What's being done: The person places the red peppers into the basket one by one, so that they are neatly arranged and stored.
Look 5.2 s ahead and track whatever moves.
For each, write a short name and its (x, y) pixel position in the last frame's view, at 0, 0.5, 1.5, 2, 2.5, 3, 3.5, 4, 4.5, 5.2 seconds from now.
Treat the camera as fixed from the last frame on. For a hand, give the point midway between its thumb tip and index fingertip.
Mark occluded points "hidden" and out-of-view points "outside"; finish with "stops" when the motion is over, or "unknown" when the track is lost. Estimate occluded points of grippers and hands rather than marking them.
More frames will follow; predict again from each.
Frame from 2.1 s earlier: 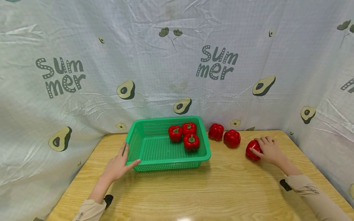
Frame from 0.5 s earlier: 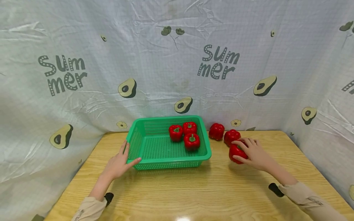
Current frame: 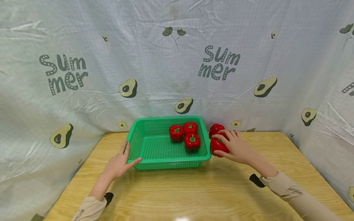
red bell pepper: (219, 146) (193, 141) (177, 142) stops
right hand: (211, 145) (188, 138) (168, 142) (166, 148) (170, 145) (168, 143) (174, 142) (202, 139) (225, 137) (231, 138)

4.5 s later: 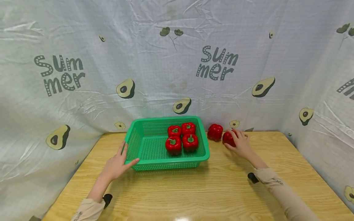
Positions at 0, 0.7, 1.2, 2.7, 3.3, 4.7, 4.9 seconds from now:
red bell pepper: (230, 139) (231, 139) (230, 139) (204, 129) (174, 126) (160, 131) (159, 134)
right hand: (223, 137) (229, 138) (229, 139) (196, 128) (167, 124) (150, 134) (151, 137)

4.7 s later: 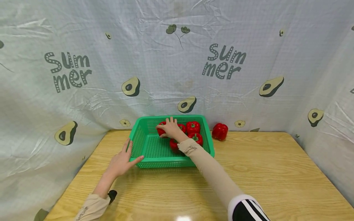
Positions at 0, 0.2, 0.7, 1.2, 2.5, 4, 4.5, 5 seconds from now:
right hand: (155, 132) (155, 134) (159, 134) (159, 131) (215, 126) (218, 131) (219, 130) (221, 129)

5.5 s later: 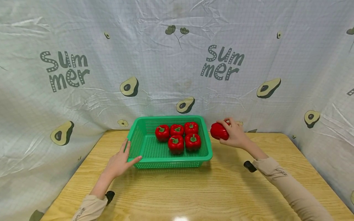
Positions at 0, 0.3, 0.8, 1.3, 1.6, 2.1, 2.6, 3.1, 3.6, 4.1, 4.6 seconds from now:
red bell pepper: (219, 131) (214, 131) (196, 132) (178, 132) (169, 132) (162, 135) (161, 140) (161, 144) stops
right hand: (215, 131) (210, 130) (192, 130) (172, 131) (162, 130) (154, 137) (154, 142) (155, 148) (156, 148) (161, 142) (174, 137)

